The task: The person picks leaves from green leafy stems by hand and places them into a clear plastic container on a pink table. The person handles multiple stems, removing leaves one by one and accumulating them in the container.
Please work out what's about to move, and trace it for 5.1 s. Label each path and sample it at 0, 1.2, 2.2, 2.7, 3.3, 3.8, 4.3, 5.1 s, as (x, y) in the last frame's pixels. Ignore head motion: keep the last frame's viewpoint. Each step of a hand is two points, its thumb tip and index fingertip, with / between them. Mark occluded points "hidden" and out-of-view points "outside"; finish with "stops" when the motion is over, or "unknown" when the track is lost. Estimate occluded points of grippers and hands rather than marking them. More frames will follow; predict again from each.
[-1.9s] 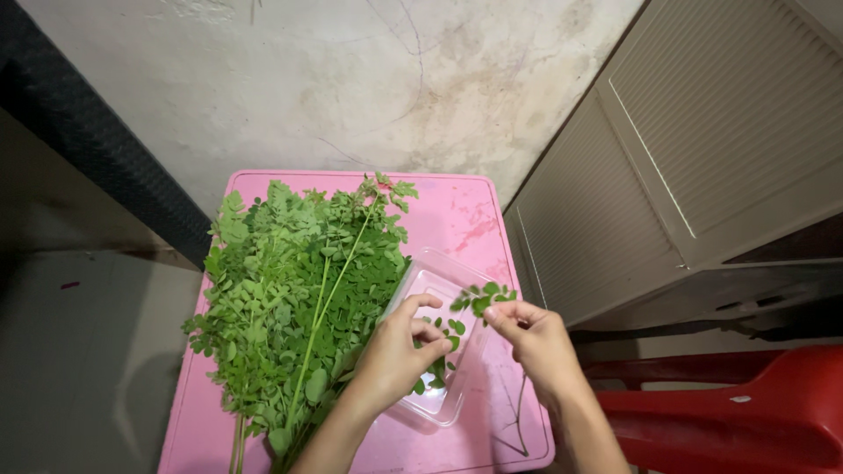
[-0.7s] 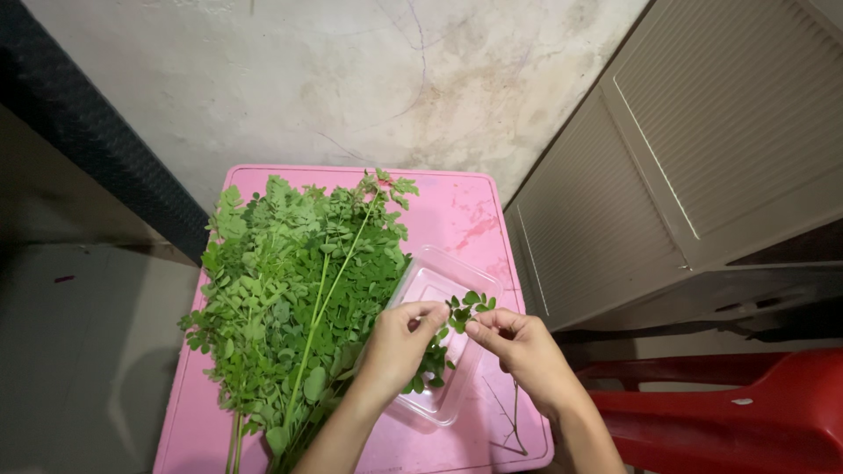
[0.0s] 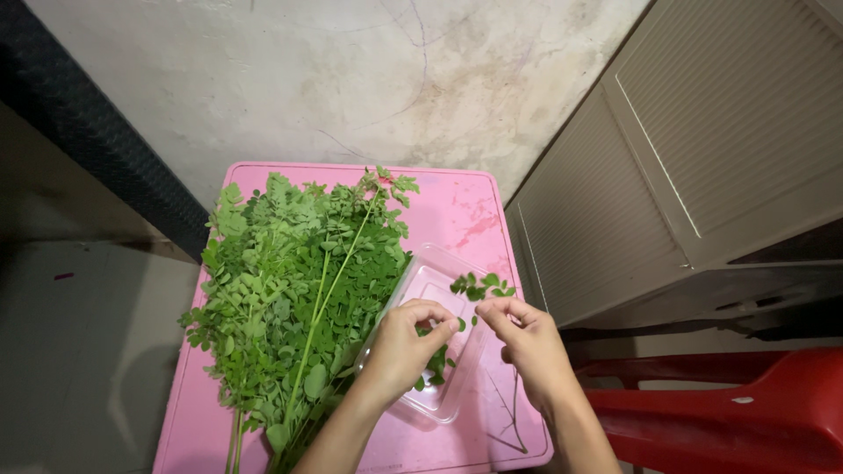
thin sprig with small leaves: (487, 292) (468, 303) (477, 303) (478, 301) (473, 328) (472, 321) (475, 319) (484, 359)
left hand: (456, 327)/(452, 324) (456, 322)/(451, 315) (444, 323)/(440, 317) (390, 428)/(377, 431) (448, 324)/(442, 300) (453, 331)/(441, 300) (445, 317)/(433, 292) (462, 323)/(465, 326)
right hand: (482, 308)/(478, 315) (467, 314)/(461, 321) (476, 313)/(469, 320) (467, 316)/(475, 310) (488, 331)/(481, 317) (488, 331)/(479, 332) (490, 313)/(482, 324) (479, 332)/(476, 347)

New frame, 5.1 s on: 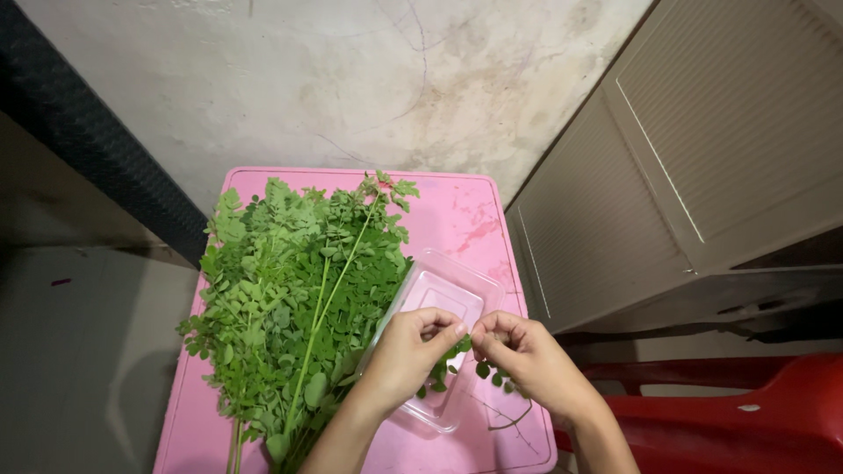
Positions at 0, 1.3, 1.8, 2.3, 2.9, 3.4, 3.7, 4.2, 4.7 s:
thin sprig with small leaves: (485, 365) (496, 356) (487, 352) (488, 352) (467, 340) (466, 343) (466, 346) (479, 343) (485, 333)
left hand: (463, 329)/(465, 332) (448, 344)/(451, 349) (466, 340)/(466, 337) (461, 342)/(461, 333) (454, 327)/(463, 327) (460, 333)/(462, 335) (462, 334)/(465, 338) (449, 332)/(450, 326) (454, 328)/(455, 321)
right hand: (480, 338)/(477, 353) (490, 328)/(482, 336) (485, 322)/(480, 337) (488, 320)/(481, 332) (485, 315)/(480, 326) (476, 329)/(476, 314) (476, 328)/(476, 305) (486, 318)/(488, 294) (494, 310)/(491, 308)

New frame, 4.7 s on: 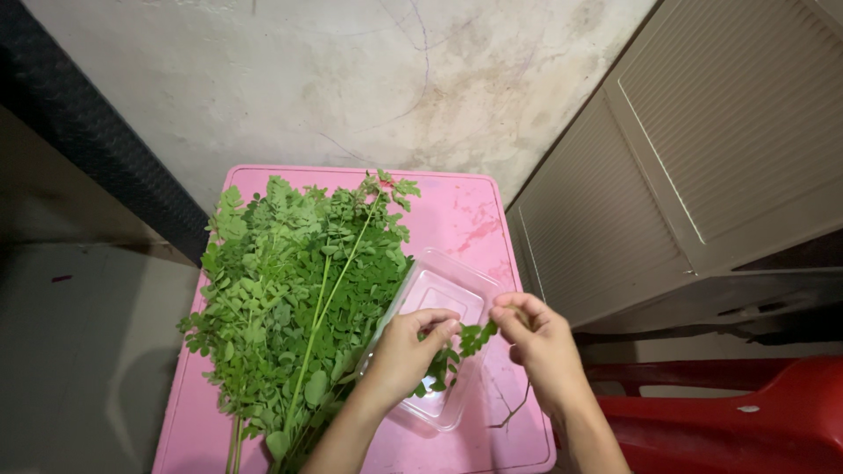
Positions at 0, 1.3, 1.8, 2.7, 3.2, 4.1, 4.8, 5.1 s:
thin sprig with small leaves: (485, 332) (459, 329) (462, 326) (470, 328) (482, 333) (488, 332) stops
left hand: (455, 326)/(456, 320) (452, 340)/(456, 342) (437, 340)/(441, 339) (446, 318)/(445, 303) (459, 336)/(463, 324) (450, 334)/(453, 332) (449, 337)/(456, 333) (451, 342)/(450, 346)
right hand: (495, 309)/(492, 307) (464, 335)/(460, 321) (466, 329)/(463, 318) (484, 327)/(474, 324) (489, 323)/(481, 331) (490, 321)/(485, 337) (492, 314)/(486, 327) (492, 312)/(485, 324)

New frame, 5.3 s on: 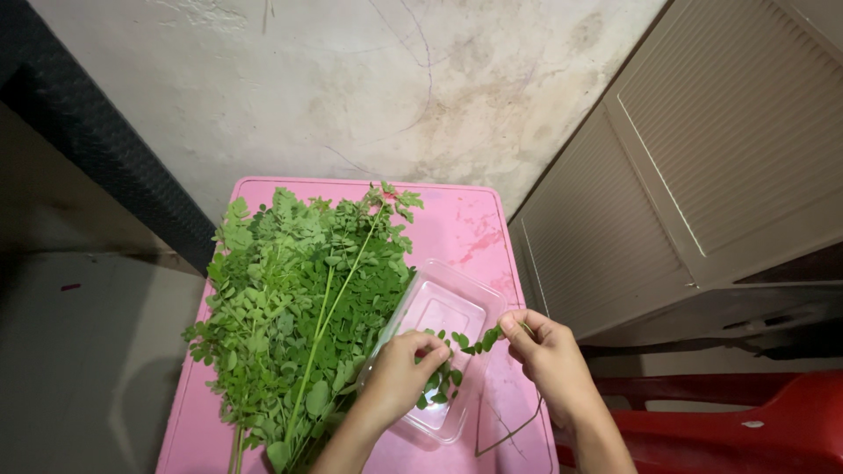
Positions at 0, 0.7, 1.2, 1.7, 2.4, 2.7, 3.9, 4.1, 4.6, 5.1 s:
thin sprig with small leaves: (498, 333) (503, 329) (496, 333) (492, 335) (479, 339) (474, 340) (468, 345) (474, 344) (499, 415) (510, 416)
left hand: (446, 349)/(446, 353) (454, 363)/(452, 358) (462, 357)/(463, 351) (470, 358)/(471, 350) (466, 353)/(467, 353) (464, 348)/(462, 334) (457, 341)/(461, 342) (455, 342)/(460, 341) (451, 336)/(457, 339) (442, 338)/(439, 331)
right hand: (502, 319)/(496, 332) (508, 314)/(498, 326) (501, 319)/(491, 329) (496, 319)/(488, 333) (485, 322)/(479, 334) (480, 328)/(479, 345) (476, 327)/(473, 346) (478, 325)/(474, 342) (466, 345)/(466, 328) (471, 342)/(471, 320)

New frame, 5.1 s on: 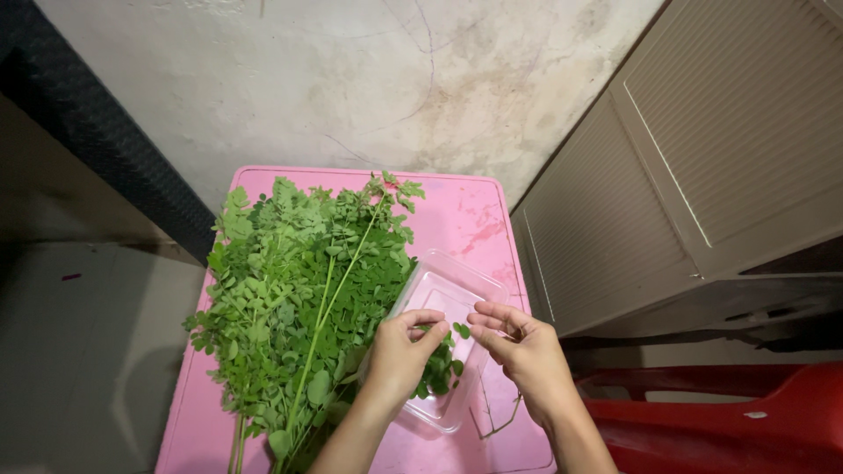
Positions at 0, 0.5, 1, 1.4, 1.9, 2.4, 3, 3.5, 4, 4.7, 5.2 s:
thin sprig with small leaves: (516, 402) (526, 394) (502, 392) stops
long leafy branch: (321, 321) (321, 321) (321, 321) (321, 321) (331, 305) (318, 308) (329, 289) (342, 291) (305, 281) (316, 299) (312, 287)
sprig with large round leaves: hidden hidden hidden hidden hidden (363, 337) (381, 314) (390, 324) (378, 315) (397, 330) (426, 310)
left hand: (446, 326)/(443, 319) (505, 416)/(504, 362) (416, 336)/(415, 318) (351, 308)/(350, 302) (343, 335)/(347, 336) (335, 370)/(332, 376) (343, 319)/(349, 328) (341, 318)/(355, 321) (316, 297)/(323, 294) (353, 324)/(365, 328) (335, 312)/(347, 318)
right hand: (475, 330)/(476, 308) (551, 286)/(523, 282) (521, 338)/(557, 291) (509, 351)/(523, 308) (493, 340)/(505, 297) (404, 401)/(397, 393) (352, 446)/(351, 421) (370, 440)/(364, 401) (365, 404)/(366, 395) (403, 366)/(384, 372) (409, 356)/(393, 363)

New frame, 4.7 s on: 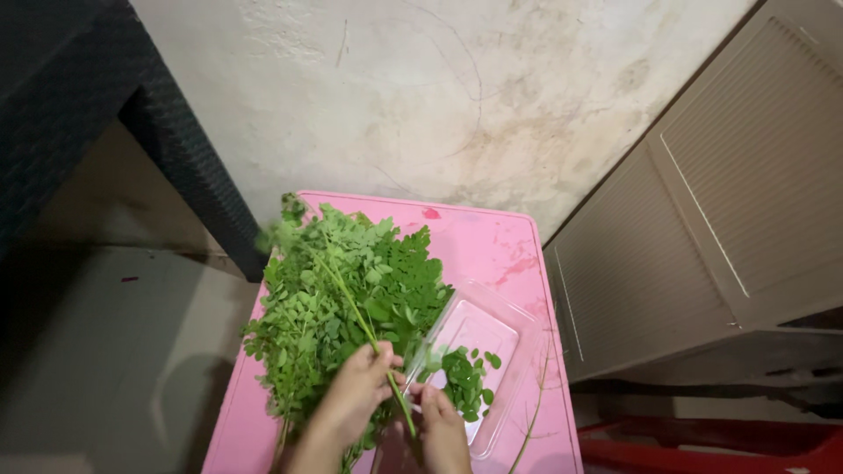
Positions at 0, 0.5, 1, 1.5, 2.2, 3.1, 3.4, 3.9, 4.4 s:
long leafy branch: (358, 316) (362, 304) (417, 320) stops
sprig with large round leaves: (424, 353) (452, 336) (514, 332) (490, 348) (474, 322) (499, 322) (495, 323) (486, 359) (485, 350)
left hand: (386, 343)/(396, 348) (371, 330)/(380, 337) (406, 335)/(382, 310) (493, 362)/(496, 361) (481, 351)/(485, 352) (473, 361)/(472, 360) (476, 390)/(462, 360) (494, 372)/(490, 354) (480, 353)/(490, 359)
right hand: (427, 389)/(408, 394) (433, 379)/(418, 384) (514, 366)/(501, 353) (510, 367)/(494, 366) (498, 344)/(488, 349) (526, 341)/(518, 352) (530, 340)/(525, 346) (511, 362)/(511, 353) (493, 358)/(483, 358)

